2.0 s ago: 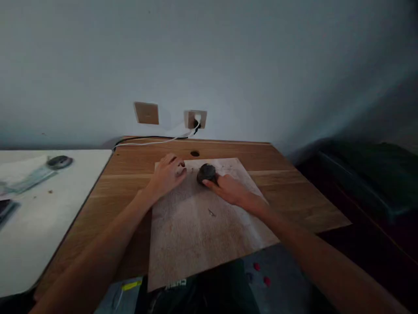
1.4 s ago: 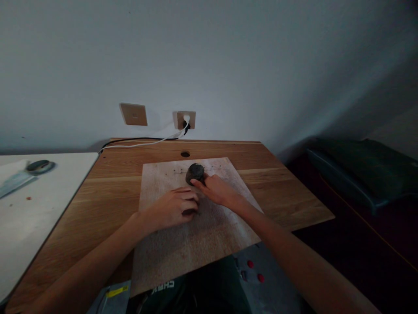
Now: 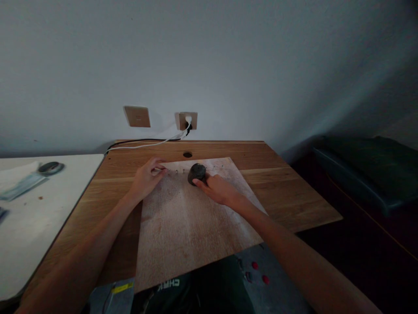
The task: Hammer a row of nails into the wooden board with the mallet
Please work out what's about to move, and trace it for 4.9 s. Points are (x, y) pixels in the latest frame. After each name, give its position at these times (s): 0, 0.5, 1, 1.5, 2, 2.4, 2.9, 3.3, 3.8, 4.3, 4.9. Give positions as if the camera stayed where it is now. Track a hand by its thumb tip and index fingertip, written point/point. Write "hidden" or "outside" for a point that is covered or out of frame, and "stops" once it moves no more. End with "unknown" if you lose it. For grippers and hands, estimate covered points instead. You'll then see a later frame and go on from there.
black mallet with white handle: (198, 175) (198, 175) (198, 176) (198, 175) (197, 175) (197, 175) (198, 175) (200, 175) (178, 161) (181, 162) (241, 204)
left hand: (166, 170)/(165, 163) (161, 169)/(166, 168) (168, 177)/(171, 177) (162, 169)/(167, 167) (163, 177)/(164, 175) (163, 171)/(167, 170) (167, 174)/(168, 174) (168, 175)/(170, 169) (165, 174)/(169, 166) stops
right hand: (193, 179)/(201, 183) (193, 179)/(201, 183) (193, 179)/(201, 183) (193, 179)/(202, 183) (193, 179)/(201, 183) (193, 179)/(202, 183) (193, 179)/(201, 183) (194, 179)/(200, 183) (165, 167)/(176, 173) (166, 168)/(178, 173) (222, 182)/(218, 190)

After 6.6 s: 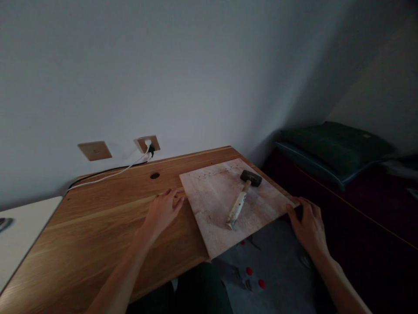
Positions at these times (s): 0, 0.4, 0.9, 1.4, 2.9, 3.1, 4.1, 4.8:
pale square wooden board: (230, 199) (233, 197) (236, 195) (238, 196) (241, 194) (239, 195) (177, 236) (173, 238)
left hand: (181, 199)/(181, 195) (189, 187)/(190, 183) (190, 180)/(191, 174) (192, 177)/(191, 173) (196, 178)/(193, 173) (195, 178)/(193, 174) (139, 195)/(139, 186) (145, 209)/(150, 195)
right hand: (288, 205)/(292, 198) (294, 209)/(298, 207) (295, 206)/(301, 201) (297, 205)/(299, 201) (299, 205)/(299, 201) (301, 204)/(298, 203) (251, 232)/(253, 231) (241, 224)/(245, 227)

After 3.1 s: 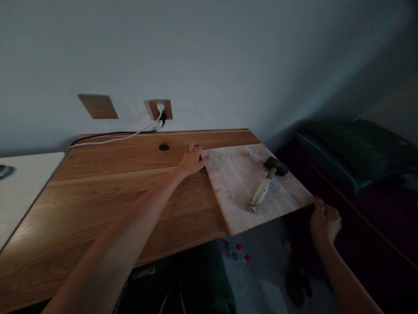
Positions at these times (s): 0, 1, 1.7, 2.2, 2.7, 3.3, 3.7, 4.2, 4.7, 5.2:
pale square wooden board: (253, 181) (183, 212) (179, 214) (166, 222) stops
left hand: (208, 157)/(205, 152) (146, 164)/(146, 155) (153, 180)/(158, 166) (140, 180)/(148, 168) (142, 181)/(147, 180) (142, 181)/(146, 179) (143, 181)/(146, 179) (143, 180)/(146, 178) (143, 179)/(144, 179) (143, 178)/(142, 181)
right hand: (319, 201)/(312, 199) (263, 221)/(263, 219) (254, 212)/(256, 214) (243, 210)/(245, 218) (196, 164)/(198, 167) (189, 168)/(193, 168) (192, 167)/(193, 168) (179, 182)/(179, 184) (201, 164)/(203, 165) (199, 167)/(202, 166)

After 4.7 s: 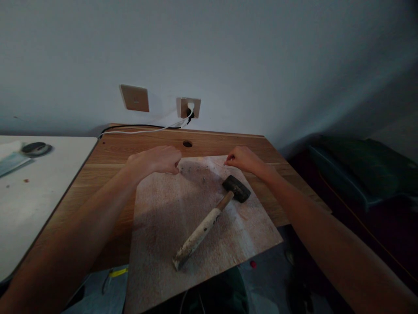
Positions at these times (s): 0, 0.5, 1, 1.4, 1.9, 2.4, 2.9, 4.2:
left hand: (174, 170)/(173, 171) (174, 169)/(171, 172) (180, 169)/(177, 173) (189, 179)/(185, 185) (191, 179)/(188, 183) (189, 172)/(185, 175) (177, 169)/(181, 171) (192, 167)/(188, 173)
right hand: (226, 163)/(226, 164) (223, 165)/(225, 165) (216, 166)/(213, 167) (202, 180)/(198, 181) (200, 180)/(196, 183) (201, 172)/(198, 174) (205, 167)/(209, 167) (197, 172)/(197, 171)

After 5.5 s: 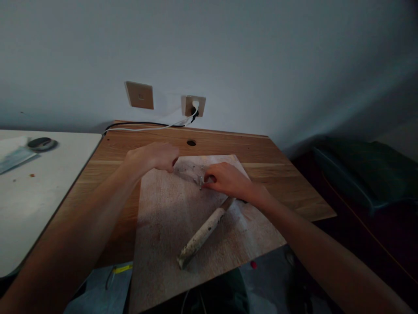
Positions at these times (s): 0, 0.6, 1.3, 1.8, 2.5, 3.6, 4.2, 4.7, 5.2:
black mallet with white handle: (219, 214) (219, 214) (219, 214) (219, 214) (219, 214) (219, 214) (219, 214) (219, 214) (173, 224)
pale square wooden board: (201, 215) (201, 215) (201, 215) (201, 215) (201, 215) (201, 215) (181, 215) (160, 218) (163, 217)
left hand: (169, 169)/(169, 168) (191, 190)/(194, 191) (190, 163)/(193, 168) (194, 164)/(191, 164) (190, 184)/(189, 186) (178, 199)/(180, 198) (154, 298)/(145, 260) (109, 295)/(107, 260) (94, 270)/(102, 238)
right hand: (202, 186)/(206, 186) (203, 165)/(204, 166) (208, 172)/(204, 175) (209, 173)/(205, 173) (210, 173)/(208, 173) (248, 214)/(245, 205) (255, 229)/(254, 220) (242, 234)/(239, 223) (156, 253)/(160, 221)

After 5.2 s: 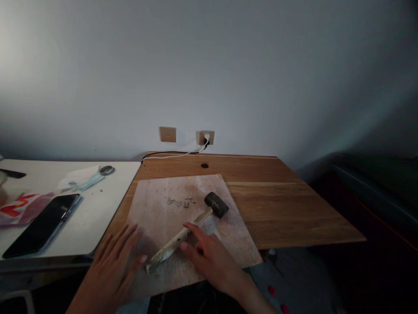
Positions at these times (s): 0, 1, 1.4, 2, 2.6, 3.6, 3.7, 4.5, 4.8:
black mallet with white handle: (192, 227) (264, 233) (273, 232) (277, 232) (294, 233) stops
pale square wooden board: (184, 225) (207, 234) (219, 235) stops
left hand: (138, 257)/(144, 235) (171, 234)/(173, 222) (184, 225)/(180, 214) (199, 207)/(202, 207) (230, 199)/(234, 200) (243, 192)/(246, 192) (244, 190)/(245, 191) (214, 206)/(219, 210) (222, 209)/(224, 210)
right hand: (181, 245)/(183, 225) (265, 261)/(262, 238) (275, 256)/(271, 238) (280, 252)/(273, 236) (293, 249)/(288, 237) (295, 256)/(289, 240) stops

